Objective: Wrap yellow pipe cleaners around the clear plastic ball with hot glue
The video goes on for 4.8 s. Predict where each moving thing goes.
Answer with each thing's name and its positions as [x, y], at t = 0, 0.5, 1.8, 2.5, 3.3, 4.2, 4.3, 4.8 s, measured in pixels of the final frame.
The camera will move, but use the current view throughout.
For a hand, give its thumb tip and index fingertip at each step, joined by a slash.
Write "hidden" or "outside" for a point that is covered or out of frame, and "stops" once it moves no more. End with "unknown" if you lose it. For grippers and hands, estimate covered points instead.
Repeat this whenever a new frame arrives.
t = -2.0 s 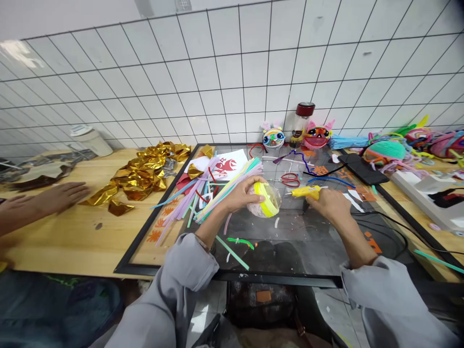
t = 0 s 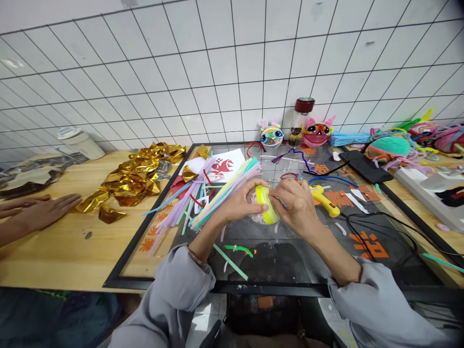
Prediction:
left hand: [269, 210]/[268, 188] [268, 211]/[269, 190] [269, 210]/[270, 194] [268, 207]/[272, 189] [271, 220]/[272, 190] stops
right hand: [271, 194]/[269, 199] [272, 196]/[270, 201] [281, 197]/[268, 196] [279, 197]/[270, 196] [278, 197]/[269, 197] [283, 188]/[274, 185] [281, 189]/[272, 186] [279, 191]/[268, 190]

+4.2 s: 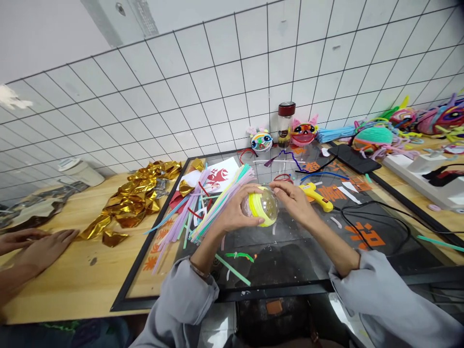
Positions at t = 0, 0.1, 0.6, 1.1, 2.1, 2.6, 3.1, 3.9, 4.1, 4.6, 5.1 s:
right hand: [275, 190]/[267, 187] [273, 191]/[264, 189] [271, 193]/[262, 193] [269, 195]/[260, 194] [268, 190]/[261, 194] [267, 196]/[262, 194] [266, 198]/[263, 194] [264, 200]/[264, 193] [264, 200]/[264, 193] [268, 192]/[264, 191] [273, 197]/[264, 197]

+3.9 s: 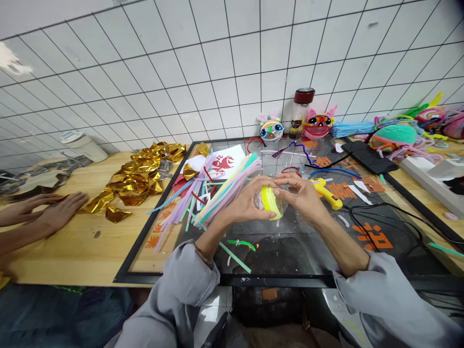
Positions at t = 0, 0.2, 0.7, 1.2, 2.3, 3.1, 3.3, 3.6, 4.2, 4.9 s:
clear plastic ball with yellow wrapping: [270, 200] [270, 200] [270, 199] [268, 196] [268, 190] [272, 195] [272, 198] [269, 201] [265, 194] [265, 192]
pale yellow pipe cleaner: hidden hidden hidden hidden hidden hidden hidden [223, 195] [217, 197] [314, 154]
left hand: [277, 217]/[277, 188] [277, 218]/[277, 189] [276, 215]/[276, 188] [274, 211]/[273, 185] [275, 202]/[268, 179] [279, 209]/[274, 183] [278, 213]/[275, 186] [274, 214]/[273, 187] [268, 203]/[265, 179] [270, 202]/[262, 177]
right hand: [272, 191]/[272, 184] [272, 191]/[272, 184] [278, 184]/[272, 182] [281, 189]/[271, 188] [294, 194]/[285, 197] [267, 158]/[262, 159] [249, 159]/[242, 161] [239, 175]/[235, 179] [225, 169]/[229, 169] [312, 149]/[306, 142]

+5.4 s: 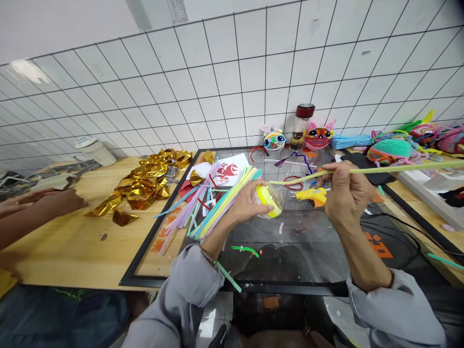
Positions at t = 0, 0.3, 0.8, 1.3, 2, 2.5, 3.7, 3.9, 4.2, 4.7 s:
pale yellow pipe cleaner: [355, 171] [355, 176] [350, 182] [347, 179] [303, 197] [301, 205] [300, 202] [299, 203] [297, 197] [313, 203]
left hand: [272, 208]/[266, 187] [272, 208]/[266, 187] [273, 209]/[267, 188] [273, 208]/[267, 186] [277, 217]/[274, 194] [277, 219]/[276, 198] [278, 220]/[279, 198] [278, 219]/[278, 198] [275, 214]/[273, 192] [273, 208]/[269, 187]
right hand: [341, 168]/[321, 171] [364, 172]/[340, 176] [347, 176]/[332, 180] [357, 172]/[341, 179] [288, 192]/[278, 190] [286, 196]/[272, 193] [279, 200]/[272, 195] [277, 199]/[271, 194] [292, 185]/[283, 174] [298, 199]/[284, 178]

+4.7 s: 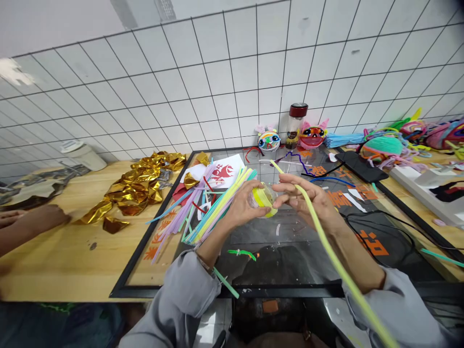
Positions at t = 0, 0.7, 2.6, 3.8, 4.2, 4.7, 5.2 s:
clear plastic ball with yellow wrapping: [263, 200] [264, 199] [257, 192] [261, 200] stops
yellow hot glue gun: [324, 198] [324, 198] [307, 193] [296, 177] stops
pale yellow pipe cleaner: [308, 203] [319, 209] [285, 252] [282, 261] stops
left hand: [269, 209]/[264, 187] [268, 209]/[263, 187] [262, 198]/[253, 180] [262, 210]/[262, 187] stops
right hand: [293, 199]/[279, 178] [301, 202]/[288, 205] [305, 199]/[315, 198] [299, 185]/[306, 177] [298, 185]/[304, 177] stops

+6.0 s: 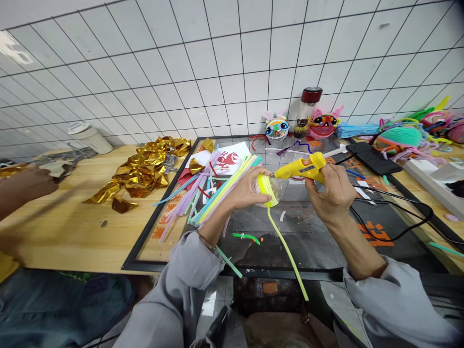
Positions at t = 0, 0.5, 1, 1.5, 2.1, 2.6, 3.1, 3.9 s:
clear plastic ball with yellow wrapping: [268, 189] [268, 188] [268, 189] [268, 188] [268, 189] [268, 188] [263, 182] [252, 170]
yellow hot glue gun: [304, 166] [306, 167] [303, 168] [303, 168] [306, 168] [308, 167] [316, 183] [324, 187]
pale yellow pipe cleaner: [286, 247] [286, 247] [287, 248] [286, 248] [287, 248] [287, 248] [284, 244] [256, 235]
left hand: [269, 198]/[270, 177] [269, 198]/[269, 177] [268, 198]/[269, 177] [268, 197]/[270, 177] [268, 198]/[269, 177] [268, 198]/[270, 176] [265, 190]/[260, 169] [255, 172]/[245, 158]
right hand: [311, 176]/[313, 167] [313, 176]/[315, 167] [311, 176]/[313, 167] [312, 176]/[312, 167] [315, 177]/[315, 169] [314, 177]/[317, 169] [320, 188]/[328, 188] [269, 203]/[268, 207]

